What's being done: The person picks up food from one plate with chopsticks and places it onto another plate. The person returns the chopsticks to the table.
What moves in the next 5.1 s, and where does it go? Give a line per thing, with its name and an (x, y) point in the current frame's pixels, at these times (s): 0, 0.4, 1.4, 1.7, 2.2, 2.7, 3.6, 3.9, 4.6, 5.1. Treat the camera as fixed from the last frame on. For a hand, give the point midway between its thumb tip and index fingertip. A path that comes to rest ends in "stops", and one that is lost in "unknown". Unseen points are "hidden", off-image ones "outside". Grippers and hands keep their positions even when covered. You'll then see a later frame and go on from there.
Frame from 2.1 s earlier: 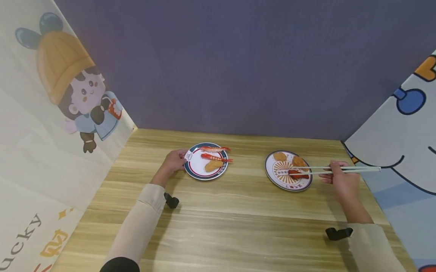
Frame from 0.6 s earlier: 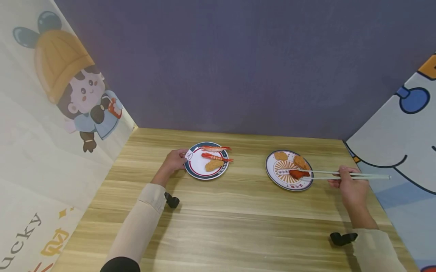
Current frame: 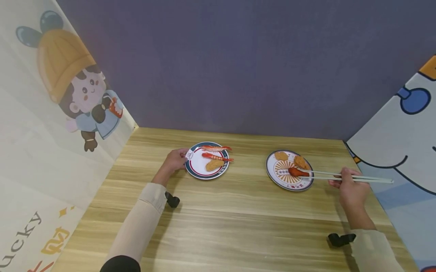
pair of pale green chopsticks: (343, 177) (344, 177) (322, 168) (311, 167) (289, 163) (268, 162) (242, 164) (243, 163) (261, 159) (282, 156)
red-brown glazed chicken drumstick: (297, 172) (296, 170) (276, 165) (266, 164) (249, 163) (231, 165) (207, 172) stops
right hand: (349, 171) (349, 170) (325, 162) (314, 160) (294, 156) (271, 156) (242, 158) (244, 157) (260, 153) (284, 150)

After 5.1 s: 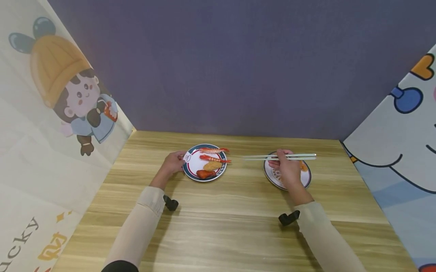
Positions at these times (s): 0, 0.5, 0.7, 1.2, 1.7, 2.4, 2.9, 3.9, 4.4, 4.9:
pair of pale green chopsticks: (279, 157) (301, 158) (308, 158) (312, 159) (310, 159) (312, 160) (315, 162) (305, 160) (284, 158) (261, 156)
small golden chicken nugget: (278, 157) (278, 157) (278, 157) (278, 157) (279, 156) (281, 160) (279, 160) (268, 159) (248, 158) (227, 160)
right hand: (281, 151) (303, 151) (309, 151) (310, 151) (310, 153) (310, 153) (316, 156) (305, 154) (285, 151) (260, 150)

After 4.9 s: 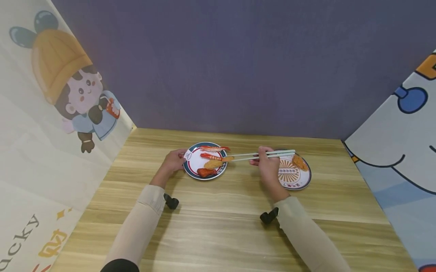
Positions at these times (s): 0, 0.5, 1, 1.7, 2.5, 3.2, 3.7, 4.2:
pair of pale green chopsticks: (262, 155) (244, 157) (232, 158) (228, 159) (244, 157) (267, 154) (289, 155) (314, 161)
small golden chicken nugget: (228, 159) (213, 162) (202, 164) (197, 163) stops
right hand: (261, 149) (243, 150) (230, 151) (228, 152) (245, 151) (269, 148) (291, 148) (314, 152)

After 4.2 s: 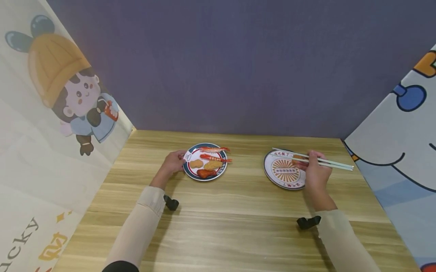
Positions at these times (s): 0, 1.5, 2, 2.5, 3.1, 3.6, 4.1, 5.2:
pair of pale green chopsticks: (313, 160) (341, 174) (338, 173) (338, 174) (333, 172) (320, 167) (303, 159) (255, 148)
golden breaded chicken drumstick: (298, 162) (299, 166) (297, 165) (297, 165) (291, 162) (280, 160) (266, 155) (222, 151)
right hand: (314, 152) (344, 164) (342, 166) (343, 167) (338, 164) (324, 159) (307, 151) (258, 141)

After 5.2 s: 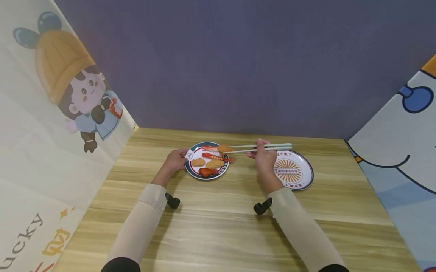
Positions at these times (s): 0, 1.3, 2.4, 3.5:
pair of pale green chopsticks: (258, 148) (224, 152) (249, 155) (252, 202)
golden breaded chicken drumstick: (224, 150) (197, 153) stops
right hand: (260, 140) (227, 144) (248, 149) (246, 203)

